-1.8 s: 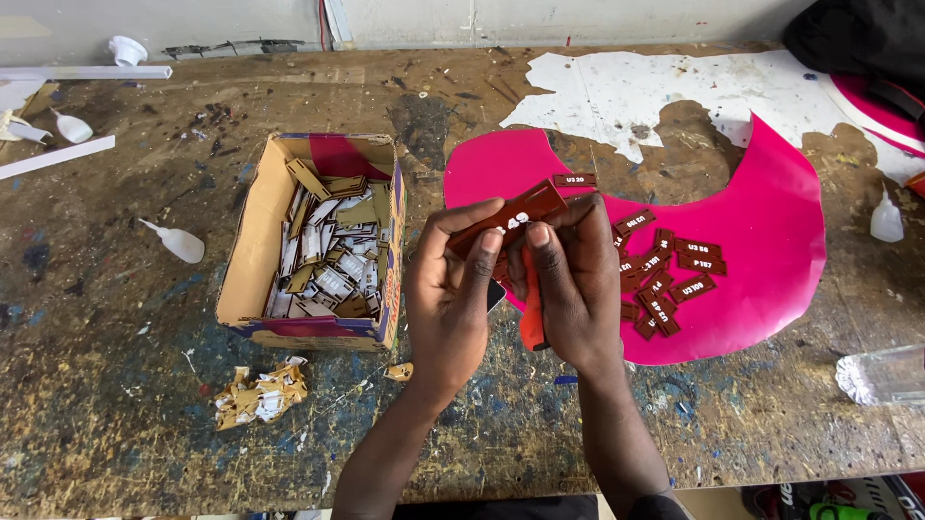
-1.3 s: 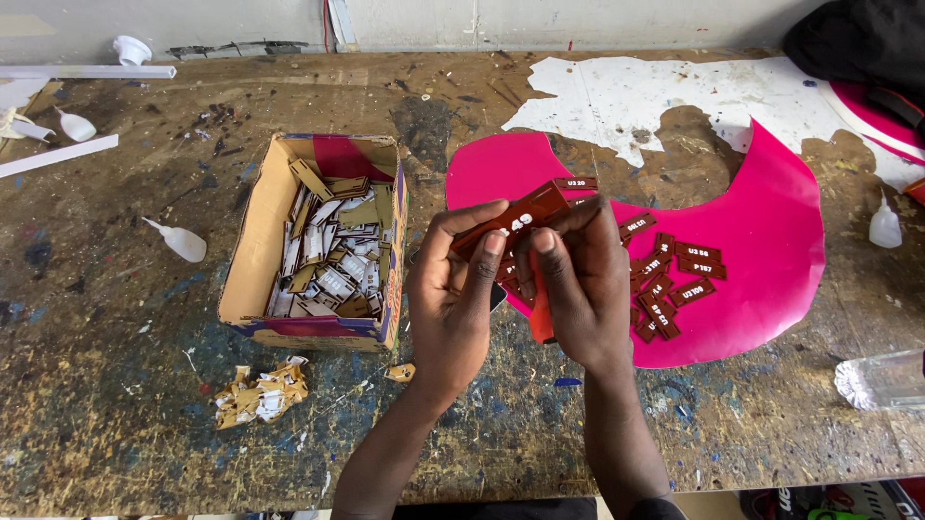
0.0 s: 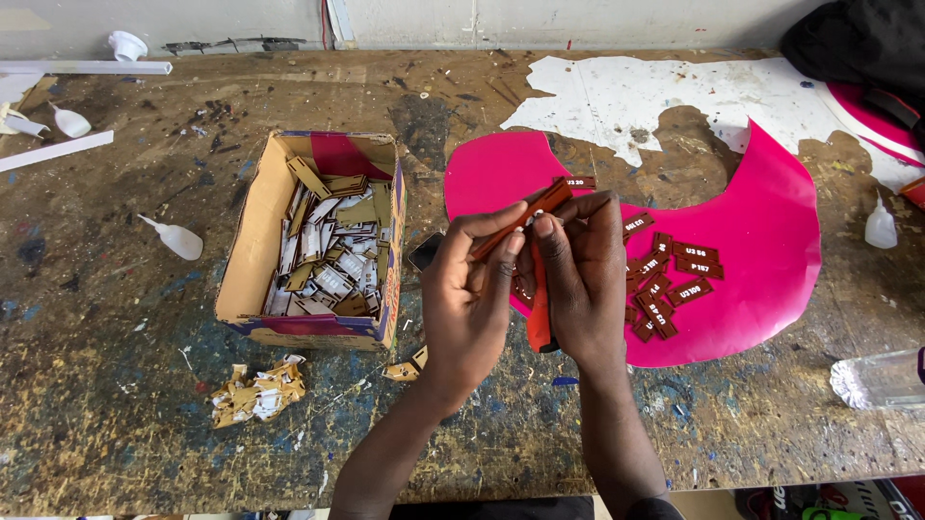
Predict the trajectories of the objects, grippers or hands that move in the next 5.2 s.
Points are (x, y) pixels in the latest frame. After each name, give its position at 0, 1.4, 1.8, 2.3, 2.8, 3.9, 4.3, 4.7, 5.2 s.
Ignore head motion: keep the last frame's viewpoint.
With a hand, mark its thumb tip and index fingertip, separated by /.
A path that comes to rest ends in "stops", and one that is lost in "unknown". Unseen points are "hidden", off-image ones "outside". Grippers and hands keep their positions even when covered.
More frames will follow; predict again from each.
brown tag marked U3 49 with tan back: (520, 218) (473, 199) (472, 196) (428, 226) (459, 251) (426, 262) (446, 265) (447, 266) (461, 255)
orange utility knife: (539, 300) (542, 276) (536, 285) (533, 320) (501, 313) (514, 337) (507, 324) (505, 321) (537, 296)
black smartphone: (431, 254) (431, 254) (431, 254) (431, 254) (431, 254) (453, 276) (449, 266) stops
left hand: (514, 238)/(522, 208) (453, 220)/(463, 186) (430, 213)/(459, 182) (401, 235)/(395, 223) (458, 253)/(455, 243) (423, 250)/(446, 257) (472, 304)/(450, 283) (475, 301)/(451, 281) (470, 264)/(478, 249)
right hand: (548, 218)/(551, 220) (511, 253)/(490, 255) (512, 266)/(485, 267) (509, 234)/(537, 257) (477, 256)/(490, 254) (477, 293)/(476, 259) (476, 282)/(469, 250) (469, 275)/(468, 253) (537, 246)/(522, 255)

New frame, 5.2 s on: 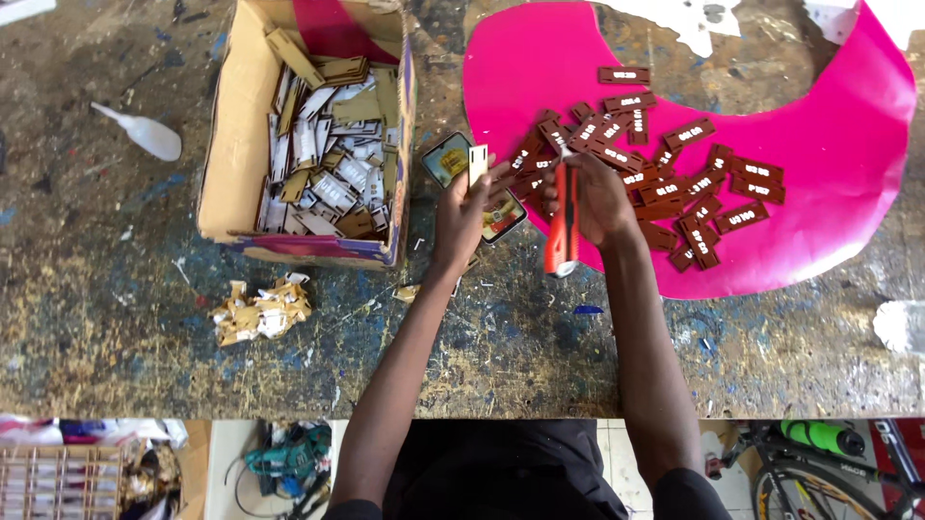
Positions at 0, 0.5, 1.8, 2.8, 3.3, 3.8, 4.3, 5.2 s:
brown tag marked U3 49 with tan back: (478, 166) (472, 164) (480, 141) (477, 141) stops
orange utility knife: (562, 217) (562, 209) hidden (535, 260) stops
right hand: (569, 157)/(550, 167) (571, 154)/(554, 159) (503, 174)/(496, 195) stops

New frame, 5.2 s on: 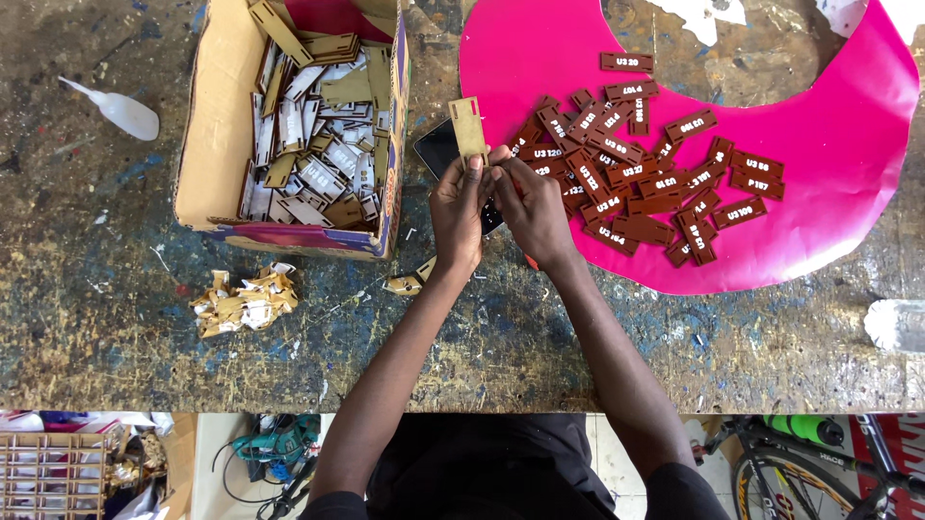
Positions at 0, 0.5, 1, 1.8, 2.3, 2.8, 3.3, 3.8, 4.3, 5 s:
brown tag marked U3 49 with tan back: (468, 131) (472, 135) (466, 132) (482, 140) (459, 149) (472, 150) (458, 154) stops
orange utility knife: (529, 259) (530, 261) (530, 257) (535, 259) (531, 230) (529, 213) (529, 212) (536, 254) (536, 248) (535, 261)
left hand: (481, 158)/(490, 146) (483, 159)/(495, 151) (477, 160)/(490, 150) (494, 158)/(508, 160) (483, 160)/(457, 139) (491, 161)/(466, 124) (473, 160)/(464, 132) (478, 157)/(482, 135) (490, 159)/(491, 136) (486, 159)/(465, 134)
right hand: (498, 168)/(492, 195) (498, 169)/(491, 192) (499, 170)/(490, 194) (507, 162)/(499, 190) (493, 170)/(493, 198) (509, 163)/(512, 162) (507, 162)/(516, 160) (511, 167)/(501, 185) (510, 165)/(502, 187) (490, 175)/(498, 202)

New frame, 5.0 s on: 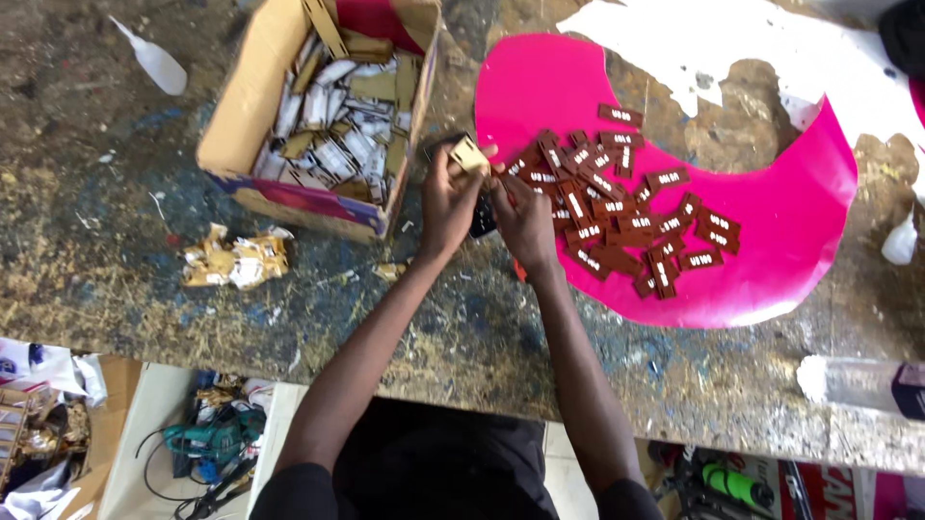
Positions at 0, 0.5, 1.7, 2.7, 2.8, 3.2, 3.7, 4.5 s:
brown tag marked U3 49 with tan back: (470, 157) (471, 154) (513, 190) (460, 167) (467, 170) (511, 164) (551, 162) (551, 162)
orange utility knife: (519, 266) (529, 248) (510, 252) (519, 277) (516, 275) (532, 242) (537, 230) (521, 236)
tan backing paper scrap: hidden hidden (506, 191) (447, 301) stops
left hand: (490, 167)/(474, 142) (462, 160)/(451, 130) (481, 158)/(504, 163) (473, 153)/(458, 123) (477, 158)/(461, 134) (477, 160)/(469, 149) (488, 156)/(497, 144) (394, 104)/(408, 104)
right hand: (491, 181)/(494, 208) (504, 182)/(506, 190) (523, 196)/(522, 192) (463, 254)/(465, 260) (460, 255)/(460, 248) (534, 178)/(528, 181) (548, 158)/(548, 184) (528, 175)/(524, 187)

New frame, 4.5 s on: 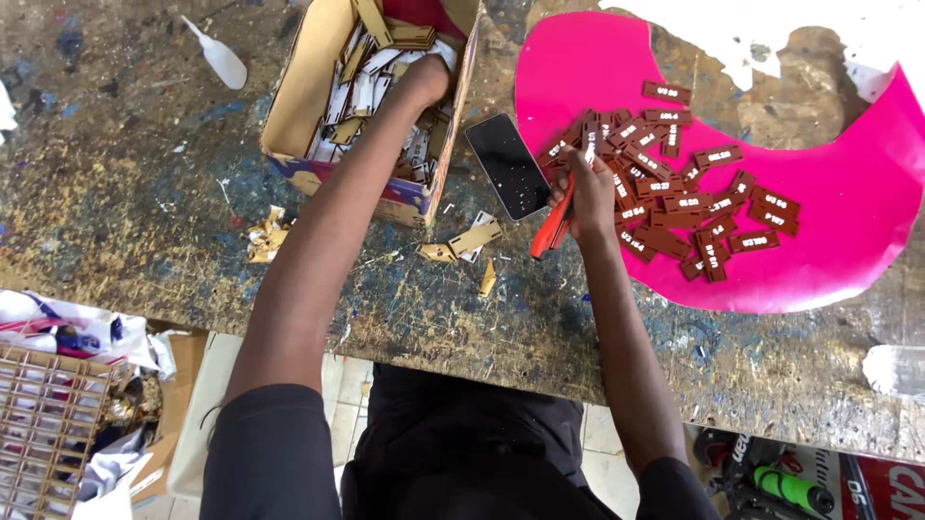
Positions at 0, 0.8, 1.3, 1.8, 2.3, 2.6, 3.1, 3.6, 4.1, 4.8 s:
orange utility knife: (559, 211) (557, 274) (558, 237) (564, 229) (539, 259) (546, 256) (551, 255) (538, 256) (577, 182) (575, 191)
white-faced tag with tan back: (474, 237) (474, 237) (476, 228) (478, 219) (473, 224) (477, 224) (484, 220) (472, 172) (513, 132) (516, 148)
left hand: (433, 87)/(446, 87) (430, 52)/(435, 71) (534, 205)/(544, 200) (485, 201)/(487, 191) (481, 203)/(490, 187) (486, 201)/(497, 191) (473, 194)/(490, 180) (490, 181)/(489, 149) (531, 150)/(536, 137) (536, 162)/(542, 162)
right hand: (566, 149)/(562, 161) (503, 234)/(515, 239) (544, 170)/(537, 184) (581, 177)/(557, 170) (504, 221)/(501, 205) (509, 220)/(509, 208) (516, 227)/(513, 215) (527, 208)/(515, 200) (560, 174)/(554, 173) (553, 178)/(549, 179)

